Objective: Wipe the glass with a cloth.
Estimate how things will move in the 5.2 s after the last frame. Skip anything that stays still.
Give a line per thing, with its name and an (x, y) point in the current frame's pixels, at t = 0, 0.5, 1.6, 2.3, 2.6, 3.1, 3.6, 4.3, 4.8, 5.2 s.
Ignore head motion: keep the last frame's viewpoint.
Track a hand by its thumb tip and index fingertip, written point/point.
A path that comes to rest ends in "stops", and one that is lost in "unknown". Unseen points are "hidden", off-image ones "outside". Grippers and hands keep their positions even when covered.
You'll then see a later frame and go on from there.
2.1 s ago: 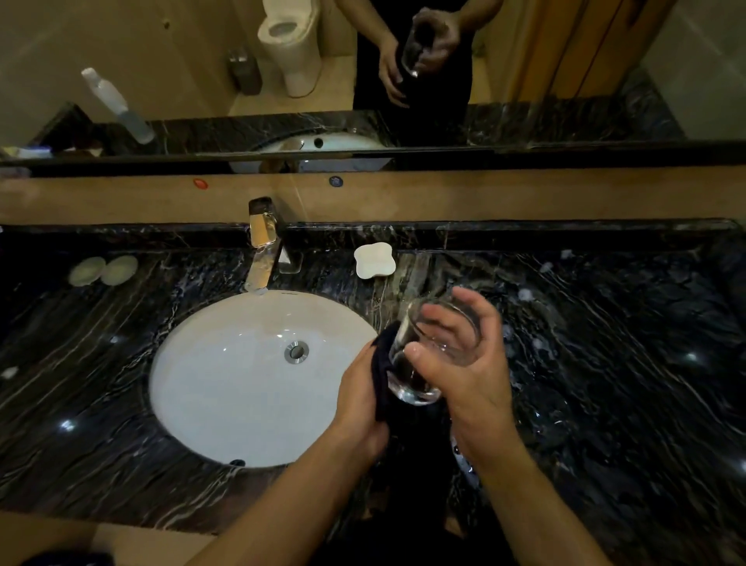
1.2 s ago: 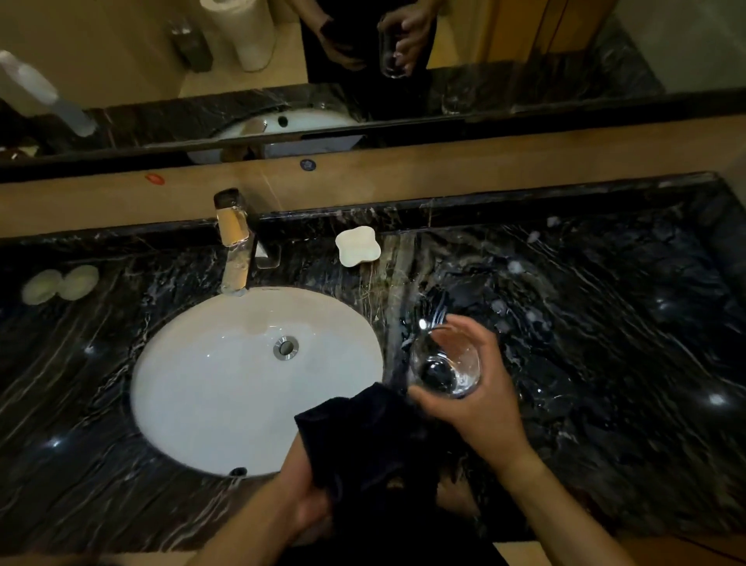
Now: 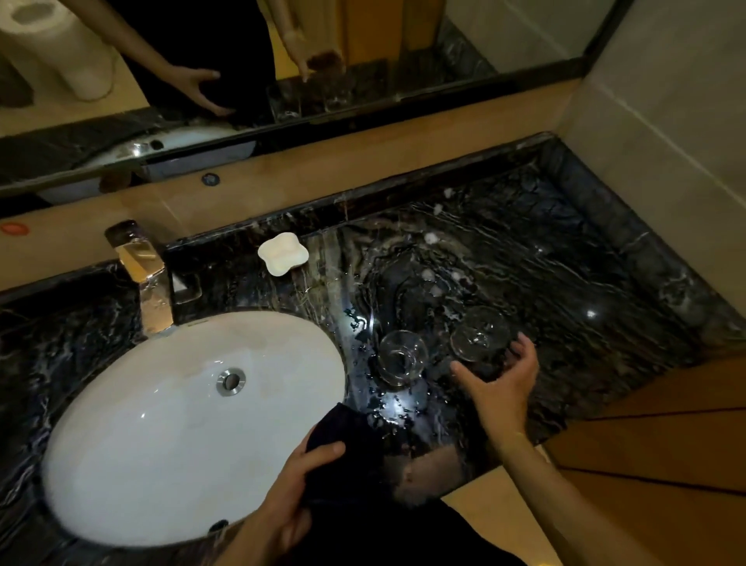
clear drinking glass: (480, 336) (478, 336) (477, 477) (454, 437) (456, 451) (462, 431) (445, 426) (463, 445) (458, 433) (443, 425)
dark navy cloth: (347, 457) (400, 495) (507, 520) (486, 479) (477, 485) (490, 474) (455, 493) (485, 486) (488, 468) (450, 473)
left hand: (355, 459)/(356, 422) (423, 524)/(399, 453) (527, 561)/(528, 465) (496, 510)/(509, 436) (464, 510)/(491, 461) (541, 507)/(515, 429) (504, 489)/(479, 426) (495, 513)/(501, 443) (500, 503)/(510, 429) (489, 485)/(475, 424)
right hand: (451, 364)/(510, 335) (462, 357)/(489, 319) (501, 563)/(438, 445) (463, 394)/(453, 421) (442, 407)/(436, 463) (519, 388)/(475, 399) (499, 396)/(457, 396) (484, 399)/(452, 413) (477, 389)/(464, 416) (487, 392)/(449, 387)

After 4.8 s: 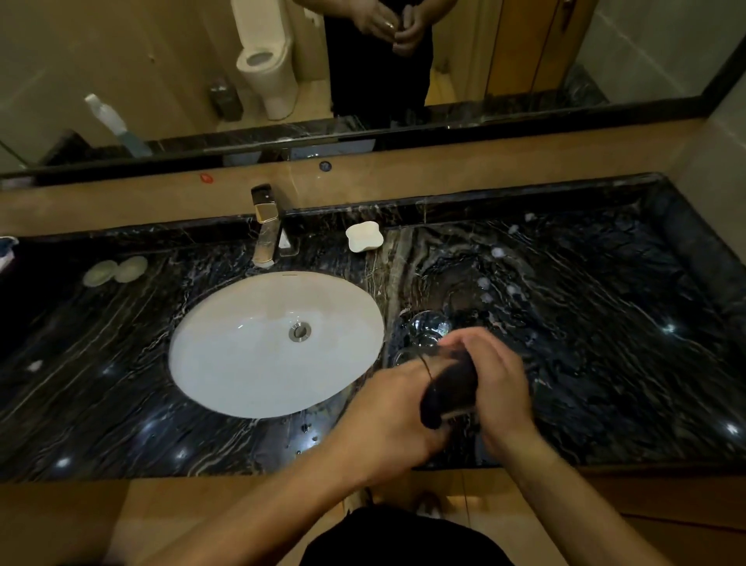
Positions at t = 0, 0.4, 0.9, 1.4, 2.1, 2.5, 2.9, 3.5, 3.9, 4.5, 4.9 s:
clear drinking glass: (443, 383) (431, 369) (444, 397) (428, 370) (421, 376) (435, 405) (428, 370) (422, 383) (437, 399) (443, 404) (420, 385)
dark navy cloth: (445, 393) (413, 384) (442, 405) (421, 388) (401, 402) (433, 413) (418, 389) (388, 409) (426, 412) (440, 413) (389, 413)
left hand: (448, 424)/(473, 369) (440, 402)/(447, 359) (426, 443)/(465, 396) (453, 407)/(454, 360) (445, 397)/(444, 368) (423, 438)/(456, 397) (451, 407)/(450, 358) (434, 409)/(441, 376) (409, 423)/(451, 398) (422, 440)/(460, 412) (438, 409)/(444, 379)
right hand: (459, 335)/(439, 350) (460, 332)/(434, 323) (427, 349)/(417, 377) (450, 328)/(431, 337) (441, 344)/(426, 339) (420, 348)/(404, 382) (459, 333)/(435, 335) (444, 358)/(428, 342) (426, 354)/(410, 379) (425, 368)/(413, 385) (443, 366)/(434, 348)

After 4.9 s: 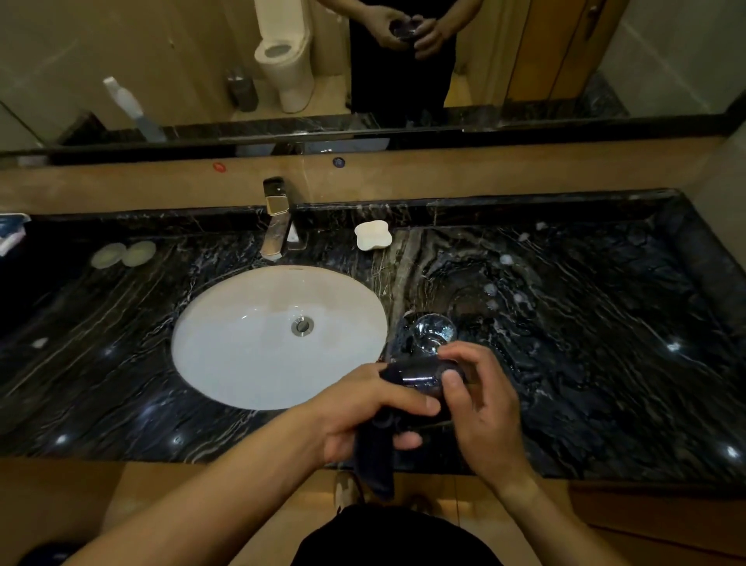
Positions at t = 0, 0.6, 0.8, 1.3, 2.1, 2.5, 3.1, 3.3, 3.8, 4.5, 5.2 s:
clear drinking glass: (423, 389) (416, 397) (425, 406) (447, 381) (440, 370) (432, 374) (438, 376) (443, 372) (416, 392) (436, 377) (435, 385)
dark navy cloth: (390, 414) (408, 400) (400, 405) (424, 384) (406, 381) (407, 379) (414, 382) (419, 396) (399, 363) (405, 379) (415, 381)
left hand: (440, 414)/(447, 384) (413, 432)/(420, 405) (391, 431)/(408, 403) (457, 421)/(437, 356) (389, 356)/(399, 330) (430, 369)/(409, 325) (399, 341)/(408, 311) (422, 393)/(427, 351) (393, 316)/(397, 297) (423, 385)/(416, 338) (408, 346)/(418, 318)
right hand: (447, 370)/(440, 352) (401, 433)/(402, 348) (413, 451)/(404, 362) (444, 329)/(407, 346) (437, 327)/(410, 332) (431, 340)/(403, 336) (454, 323)/(408, 327) (460, 321)/(420, 338) (435, 346)/(390, 344) (443, 344)/(407, 338) (421, 340)/(385, 338)

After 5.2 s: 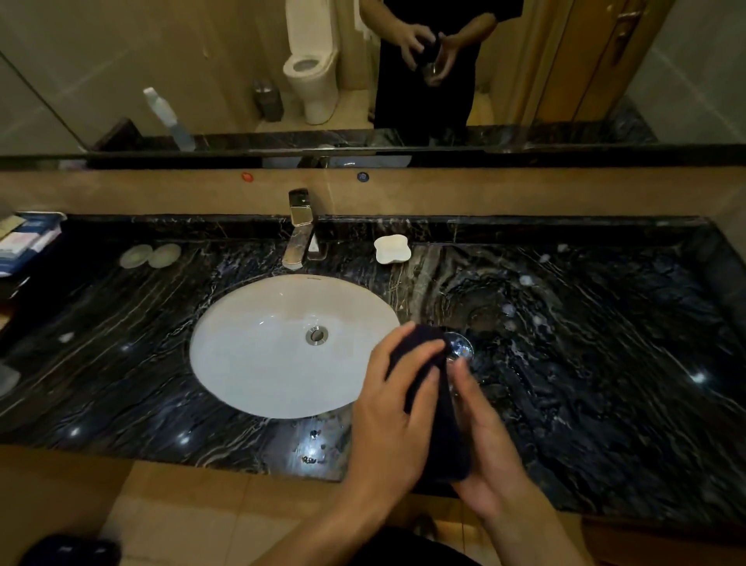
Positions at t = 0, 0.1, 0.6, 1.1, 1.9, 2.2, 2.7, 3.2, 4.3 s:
clear drinking glass: (455, 408) (459, 408) (426, 427) (463, 391) (451, 394) (453, 394) (438, 412) (446, 393) (415, 405)
dark navy cloth: (435, 403) (431, 410) (400, 387) (437, 454) (411, 378) (419, 394) (412, 385) (424, 393) (375, 391)
left hand: (430, 366)/(441, 338) (434, 404)/(451, 367) (380, 339)/(393, 320) (421, 424)/(427, 382) (411, 331)/(424, 318) (438, 397)/(424, 345) (395, 342)/(401, 316) (398, 368)/(409, 337) (373, 376)/(378, 352)
right hand: (444, 362)/(405, 357) (460, 353)/(415, 357) (447, 368)/(403, 367) (483, 348)/(441, 338) (465, 356)/(427, 352) (460, 347)/(441, 342) (443, 373)/(399, 363) (447, 348)/(406, 353) (422, 370)/(400, 358)

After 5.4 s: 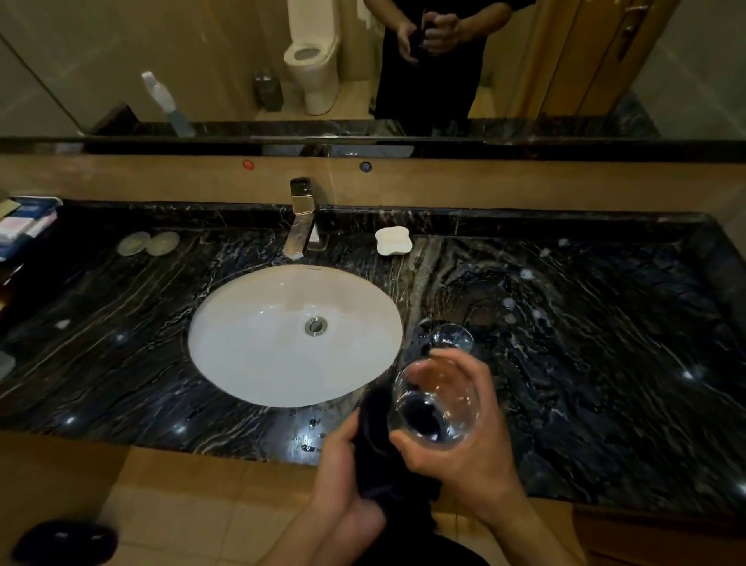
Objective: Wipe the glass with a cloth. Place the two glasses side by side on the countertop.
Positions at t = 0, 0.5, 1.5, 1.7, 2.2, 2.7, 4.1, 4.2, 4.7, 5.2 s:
clear drinking glass: (450, 341) (450, 341) (450, 341) (450, 341) (450, 341) (448, 353) outside outside outside (10, 300)
clear drinking glass: (434, 403) (459, 369) (510, 377) (508, 375) (504, 385) (507, 387) (34, 522) (23, 504) (54, 368) (92, 296)
dark navy cloth: (390, 461) (404, 457) (357, 252) (359, 254) (352, 264) stops
left hand: (390, 405)/(428, 410) (403, 405)/(440, 418) (369, 241)/(358, 233) (376, 246)/(365, 232) (447, 382)/(447, 318) (468, 381)/(440, 339) outside outside outside (34, 323)/(22, 283)
right hand: (390, 438)/(427, 353) (419, 395)/(461, 330) (475, 384)/(525, 362) (472, 382)/(523, 359) (467, 397)/(512, 366) (471, 407)/(511, 371) outside/(27, 495) (7, 563)/(16, 477) (40, 406)/(48, 347) (72, 325)/(94, 277)

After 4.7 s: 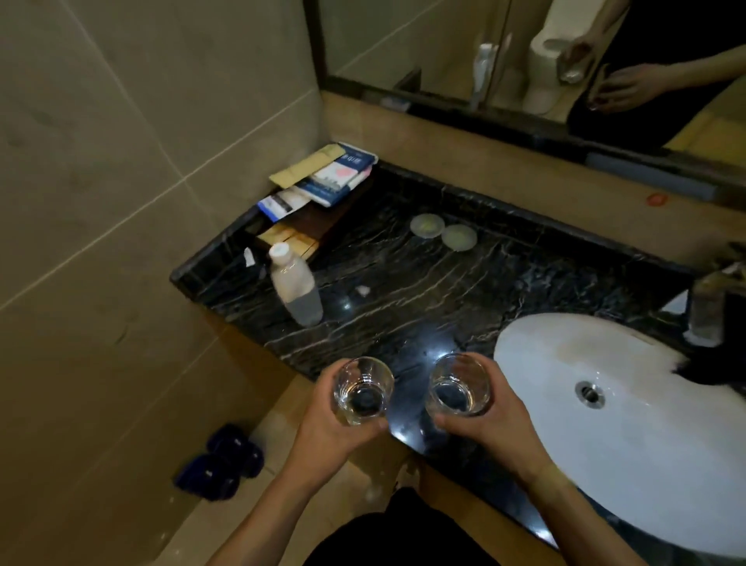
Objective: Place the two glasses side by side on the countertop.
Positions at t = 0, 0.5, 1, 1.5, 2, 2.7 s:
clear drinking glass: (362, 390) (410, 287) (421, 217) (422, 198) (428, 208) (428, 213)
clear drinking glass: (459, 386) (488, 310) (469, 246) (463, 208) (466, 212) (463, 214)
left hand: (390, 423)/(357, 361) (425, 316)/(414, 264) (423, 239)/(425, 203) (421, 216)/(425, 179) (431, 223)/(432, 193) (430, 227)/(430, 198)
right hand: (436, 421)/(455, 359) (457, 333)/(493, 288) (435, 259)/(478, 230) (440, 221)/(474, 195) (442, 221)/(473, 201) (441, 219)/(471, 205)

